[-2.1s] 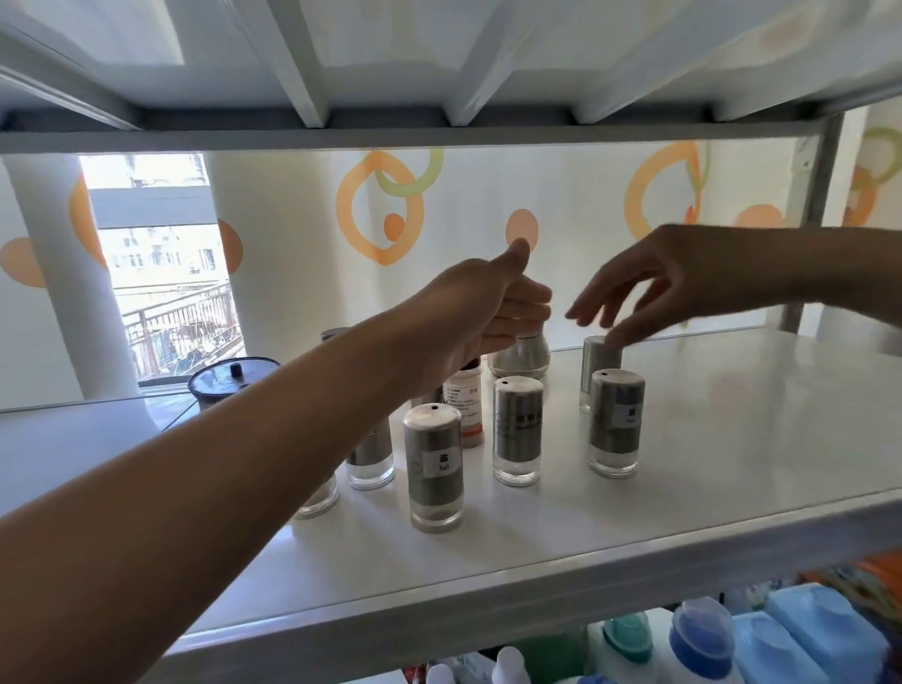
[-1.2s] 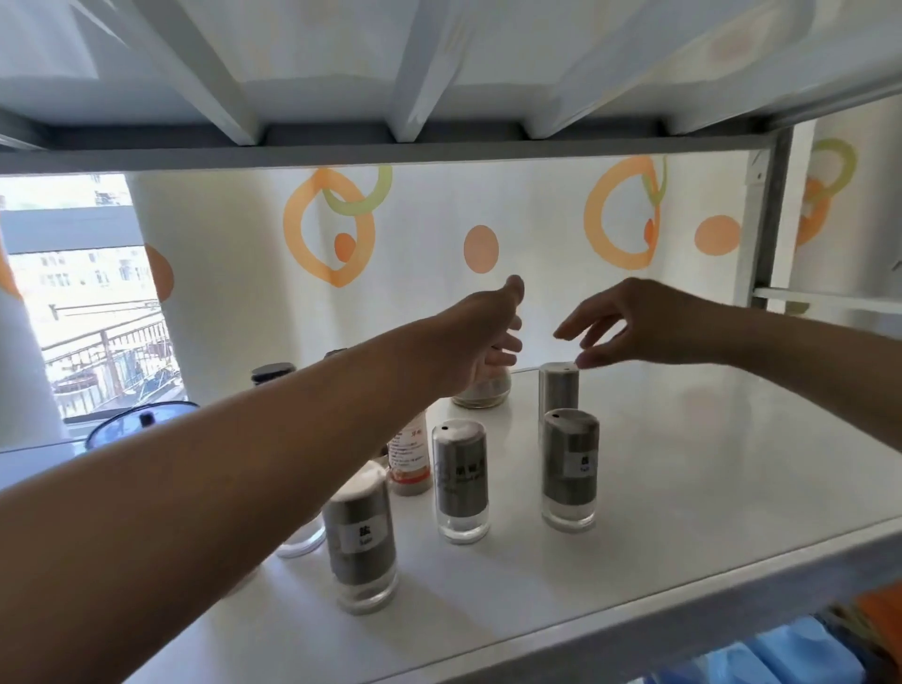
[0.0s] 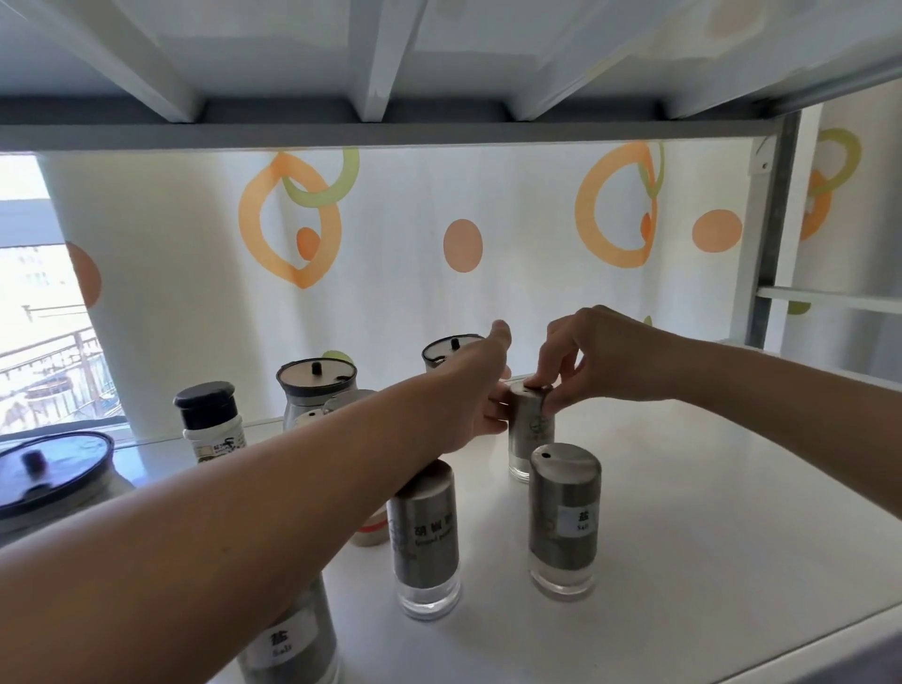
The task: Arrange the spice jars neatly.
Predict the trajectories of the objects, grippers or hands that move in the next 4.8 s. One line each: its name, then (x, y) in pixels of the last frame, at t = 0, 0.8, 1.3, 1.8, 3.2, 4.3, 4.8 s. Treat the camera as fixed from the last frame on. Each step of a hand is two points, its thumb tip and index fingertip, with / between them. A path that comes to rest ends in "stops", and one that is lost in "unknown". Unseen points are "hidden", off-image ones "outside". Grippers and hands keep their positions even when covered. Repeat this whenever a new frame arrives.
black pepper bottle with black cap: (372, 525) (372, 525) (372, 525) (372, 525) (355, 464) (395, 460) (403, 457)
left hand: (508, 328)/(519, 379) (504, 329)/(518, 382) (503, 329)/(519, 383) (505, 328)/(519, 382) (323, 291)/(360, 361) (328, 302)/(375, 352) (340, 324)/(383, 372)
right hand: (538, 414)/(533, 399) (533, 402)/(540, 396) (525, 404)/(551, 391) (525, 404)/(548, 392) (331, 435)/(376, 388) (340, 432)/(377, 398) (364, 451)/(393, 401)

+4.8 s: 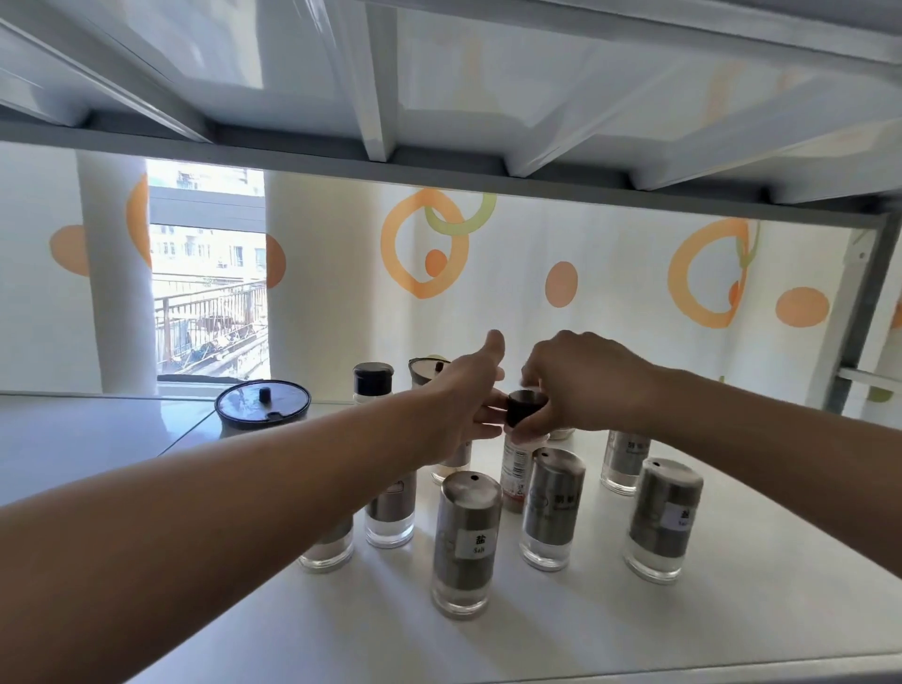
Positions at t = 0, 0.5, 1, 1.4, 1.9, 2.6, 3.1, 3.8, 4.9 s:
small steel shaker with black label: (454, 460) (454, 460) (454, 460) (454, 460) (440, 435) (458, 450) stops
round steel lidded spice pot: (430, 372) (430, 372) (430, 372) (430, 372) (430, 372) (430, 372) (430, 372) (438, 402) (437, 413)
round steel lidded spice pot: (562, 373) (562, 373) (562, 373) (562, 373) (562, 373) (562, 373) (562, 373) (562, 373) (547, 392)
left hand: (498, 336)/(512, 379) (499, 339)/(516, 382) (501, 344)/(526, 395) (490, 301)/(503, 347) (444, 339)/(456, 391) (437, 323)/(456, 368) (436, 298)/(436, 331) (432, 315)/(434, 348) (517, 313)/(511, 338)
right hand: (507, 435)/(528, 402) (512, 437)/(529, 403) (512, 426)/(530, 401) (507, 425)/(548, 393) (459, 417)/(439, 394) (434, 397)/(475, 394) (459, 345)/(451, 339) (442, 363)/(432, 365) (547, 364)/(542, 364)

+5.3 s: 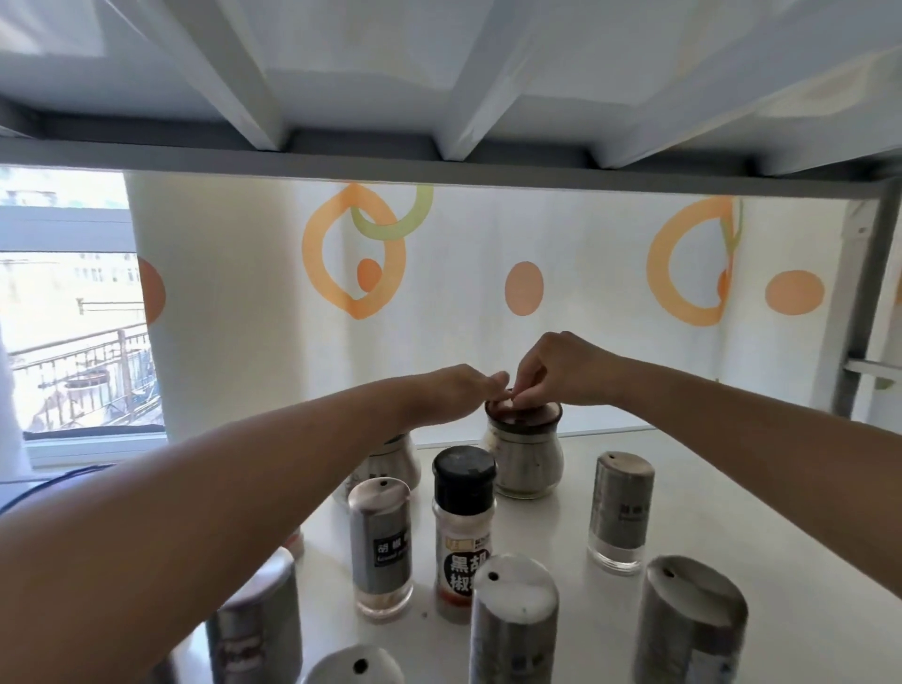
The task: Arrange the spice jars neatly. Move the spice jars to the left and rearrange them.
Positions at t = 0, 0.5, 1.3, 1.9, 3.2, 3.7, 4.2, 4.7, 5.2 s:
large round steel lidded spice pot: (52, 633) (52, 633) (52, 633) (52, 633) (52, 633) (52, 633) (64, 581) (53, 598) outside
left hand: (510, 373)/(509, 397) (505, 370)/(505, 403) (500, 388)/(495, 408) (499, 381)/(496, 418) outside outside (17, 574)/(54, 451) outside outside
right hand: (514, 403)/(512, 402) (521, 397)/(520, 398) (512, 411)/(511, 406) (515, 411)/(510, 409) outside/(107, 418) outside/(68, 436) (49, 570)/(120, 491) (0, 596)/(55, 551) outside

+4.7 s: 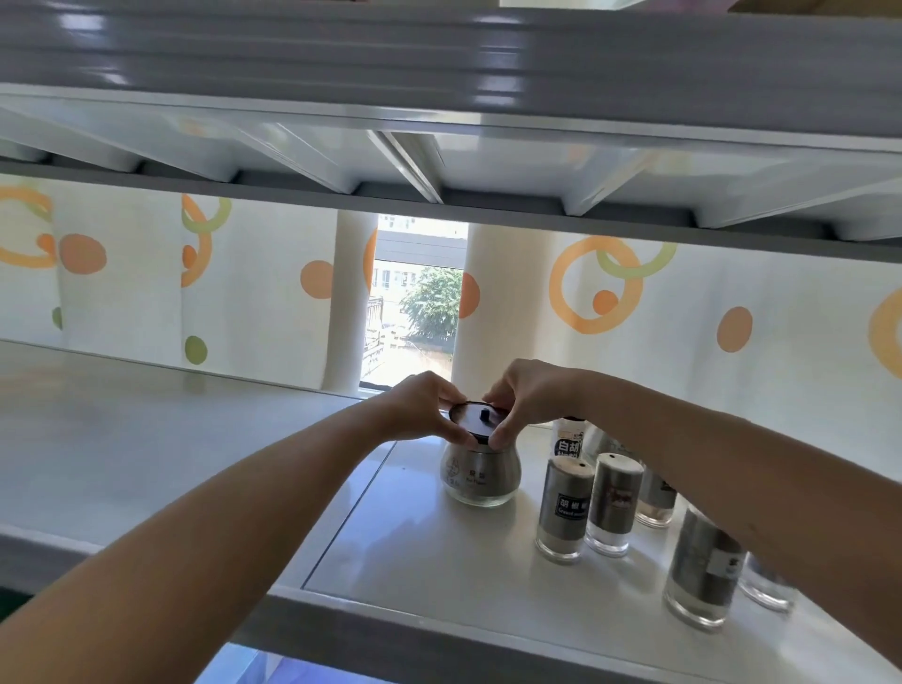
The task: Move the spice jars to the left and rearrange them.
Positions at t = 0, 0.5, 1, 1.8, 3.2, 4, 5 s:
round steel lidded spice pot: hidden hidden hidden hidden (613, 434) (543, 417) (500, 426)
large round steel lidded spice pot: (481, 457) (458, 485) (457, 521) (466, 526) (454, 527) stops
left hand: (475, 450)/(455, 433) (445, 472)/(427, 446) (447, 506)/(426, 470) (471, 499)/(441, 453) (614, 422)/(595, 408) (547, 408)/(535, 396) (498, 418)/(484, 403)
right hand: (487, 444)/(496, 432) (464, 472)/(485, 449) (471, 513)/(502, 476) (488, 491)/(483, 428) (618, 427)/(621, 388) (561, 403)/(563, 398) (497, 417)/(509, 402)

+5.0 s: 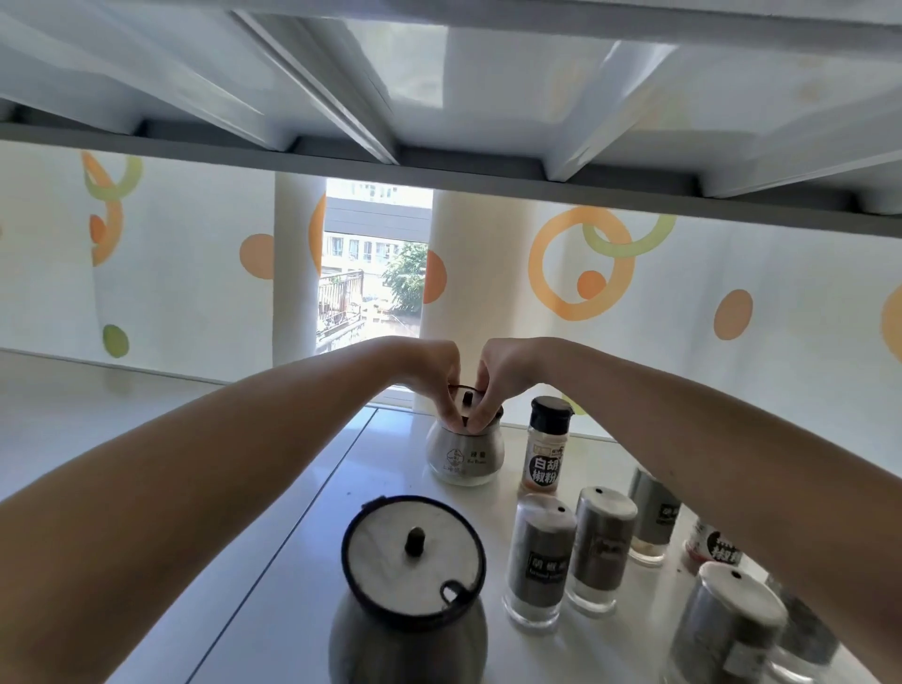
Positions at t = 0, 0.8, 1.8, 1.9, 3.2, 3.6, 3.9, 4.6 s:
round steel lidded spice pot: (465, 440) (453, 484) (454, 503) stops
round steel lidded spice pot: (752, 473) (752, 473) (752, 473) (752, 473) (667, 447) (592, 437) (570, 435) (487, 423)
left hand: (464, 430)/(449, 409) (441, 482)/(415, 459) (621, 342)/(593, 303) (672, 366)/(643, 322) (681, 436)/(642, 420) (603, 416)/(562, 402) (578, 408)/(540, 399) (493, 404)/(471, 393)
right hand: (462, 428)/(479, 407) (439, 483)/(467, 449) (715, 341)/(730, 331) (766, 373)/(779, 355) (679, 447)/(689, 435) (607, 426)/(623, 417) (591, 416)/(594, 410) (527, 388)/(520, 396)

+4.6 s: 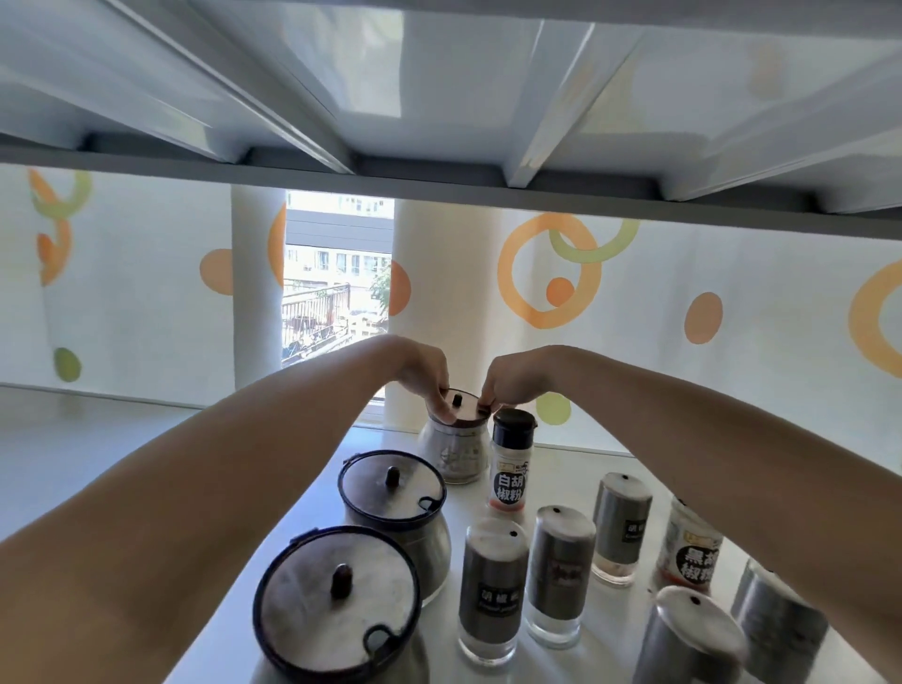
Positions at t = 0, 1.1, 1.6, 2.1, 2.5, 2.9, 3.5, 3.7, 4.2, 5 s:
round steel lidded spice pot: (455, 437) (429, 447) (420, 466) stops
tall steel ground pepper shaker with black label: (493, 591) (493, 591) (493, 591) (491, 613) (496, 681) outside outside outside outside outside
tall steel salt shaker with white label: (691, 642) (691, 642) (691, 642) (691, 642) (691, 642) (691, 642) (672, 666) (675, 662) (606, 681) outside
left hand: (458, 417)/(438, 406) (411, 448)/(389, 444) (465, 438)/(466, 386) (505, 579)/(482, 538) (516, 641)/(485, 581) (525, 675)/(506, 585) outside/(736, 650) outside/(703, 618) outside/(640, 652) outside/(534, 680)
right hand: (494, 399)/(489, 407) (476, 416)/(457, 426) (483, 447)/(463, 426) (481, 585)/(507, 564) (485, 648)/(513, 641) (486, 664)/(485, 614) outside/(726, 624) outside/(693, 622) outside/(611, 663) outside/(581, 656)

